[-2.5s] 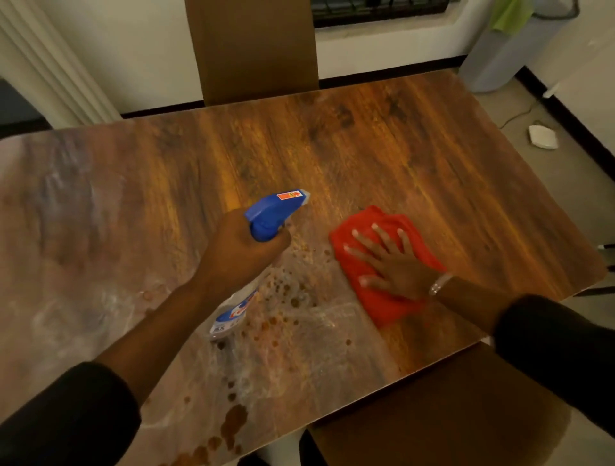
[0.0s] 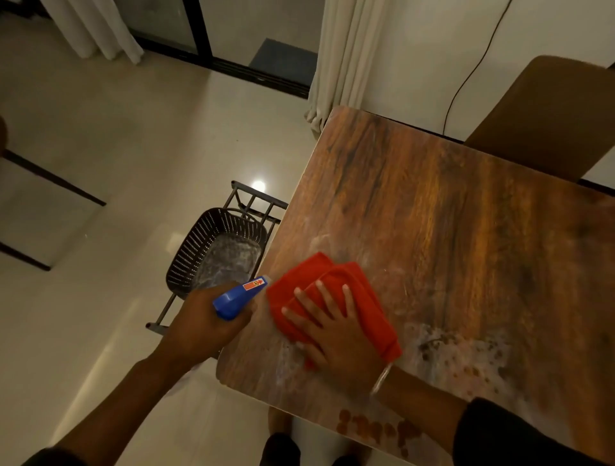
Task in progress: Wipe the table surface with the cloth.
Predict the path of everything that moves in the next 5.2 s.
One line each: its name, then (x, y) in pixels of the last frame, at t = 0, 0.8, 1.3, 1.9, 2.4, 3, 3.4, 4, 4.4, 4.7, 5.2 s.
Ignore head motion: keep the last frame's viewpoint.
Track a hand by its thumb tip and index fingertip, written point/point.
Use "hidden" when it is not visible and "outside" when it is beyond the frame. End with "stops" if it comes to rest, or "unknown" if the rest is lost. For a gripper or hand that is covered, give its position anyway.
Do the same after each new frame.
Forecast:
clear spray bottle with blue nozzle: (226, 312) (223, 267) (221, 252) (222, 247) (249, 213) (248, 190) (234, 211) (183, 324) (194, 361) (239, 384) (277, 374)
red cloth: (332, 309) (308, 306) (313, 257) (333, 164) (346, 127) (381, 129) (335, 215) (282, 290) (338, 351) (317, 337) (396, 263)
left hand: (252, 310)/(252, 305) (248, 264)/(243, 262) (244, 249)/(236, 250) (245, 238)/(243, 235) (266, 209)/(264, 209) (269, 180)/(264, 189) (264, 201)/(261, 195) (214, 307)/(208, 310) (231, 338)/(221, 347) (276, 352)/(259, 363) (314, 356)/(312, 356)
right hand: (301, 329)/(291, 296) (281, 325)/(266, 292) (275, 274)/(279, 237) (306, 158)/(314, 138) (321, 117)/(330, 103) (360, 110)/(370, 101) (305, 213)/(309, 191) (242, 300)/(245, 268) (311, 360)/(309, 323) (282, 342)/(285, 305) (372, 254)/(382, 229)

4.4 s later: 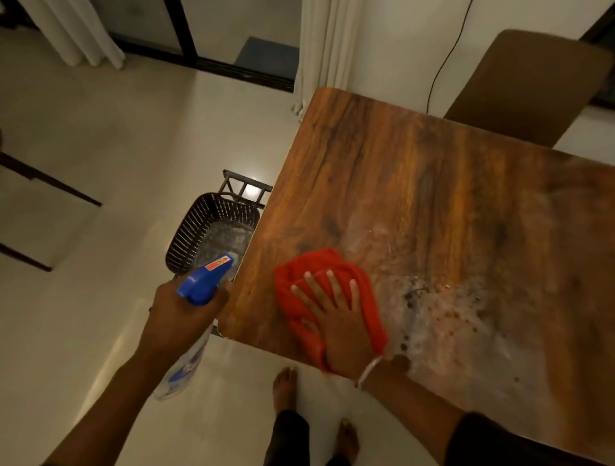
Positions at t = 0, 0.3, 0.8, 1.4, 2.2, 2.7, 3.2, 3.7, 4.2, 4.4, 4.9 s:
clear spray bottle with blue nozzle: (195, 307) (236, 322) (270, 312) (307, 268) (388, 291) (431, 287) (502, 266) (548, 286) (567, 280) (554, 275) (555, 266)
red cloth: (329, 306) (309, 295) (379, 225) (374, 220) (427, 312) (485, 289) (584, 376) (572, 421) (503, 376) (527, 337) (495, 303)
left hand: (227, 287)/(219, 295) (269, 294)/(254, 304) (303, 297)/(301, 294) (346, 253)/(347, 236) (435, 273)/(405, 283) (472, 275)/(456, 278) (557, 272)/(530, 267) (598, 297)/(577, 289) outside/(602, 283) (601, 276)/(592, 277) (600, 264)/(584, 263)
right hand: (305, 315)/(301, 282) (277, 300)/(278, 268) (356, 218)/(365, 195) (348, 217)/(357, 193) (401, 302)/(413, 276) (462, 273)/(477, 252) (563, 345)/(600, 347) (565, 385)/(597, 400) (472, 348)/(502, 335) (498, 317)/(516, 295) (463, 282)/(462, 266)

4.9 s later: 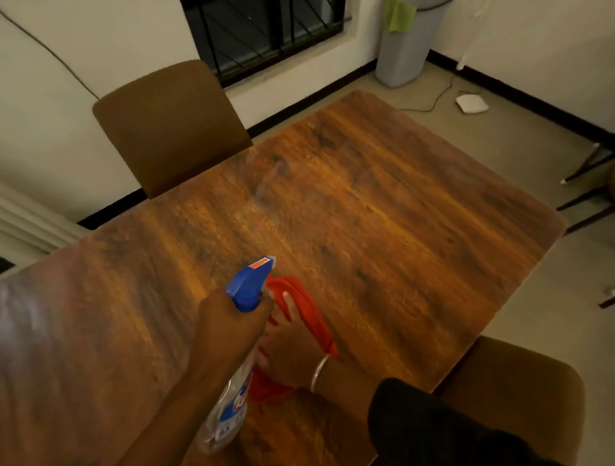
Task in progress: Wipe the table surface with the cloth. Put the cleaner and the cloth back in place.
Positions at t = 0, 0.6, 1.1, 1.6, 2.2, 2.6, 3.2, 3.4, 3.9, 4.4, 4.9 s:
clear spray bottle with blue nozzle: (238, 341) (314, 270) (361, 240) (356, 246) (209, 267) (71, 354) outside outside outside outside outside
red cloth: (291, 331) (347, 248) (530, 224) (414, 238) (293, 182) (195, 277) (122, 368) (68, 412) outside outside outside
left hand: (269, 294)/(258, 308) (331, 247)/(323, 256) (376, 225)/(371, 229) (371, 228)/(366, 232) (226, 236)/(220, 247) (95, 300)/(93, 310) outside outside outside unknown
right hand: (249, 355)/(244, 332) (328, 260)/(318, 238) (508, 215)/(514, 198) (388, 236)/(388, 215) (265, 185)/(267, 168) (162, 296)/(155, 279) (88, 335)/(112, 323) (38, 375)/(45, 370) outside outside outside

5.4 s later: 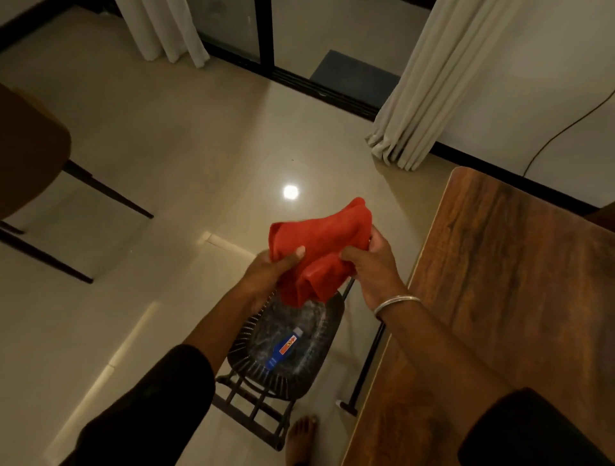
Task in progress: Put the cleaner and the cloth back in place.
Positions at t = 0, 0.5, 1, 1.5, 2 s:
red cloth: (317, 252) (314, 249) (332, 229) (318, 276) (315, 275)
left hand: (308, 252)/(302, 247) (305, 229)/(298, 222) (344, 252)/(337, 225) (304, 283)/(298, 270) (304, 292)/(297, 266)
right hand: (336, 253)/(346, 226) (335, 233)/(355, 198) (357, 228)/(341, 224) (325, 271)/(344, 260) (315, 294)/(328, 261)

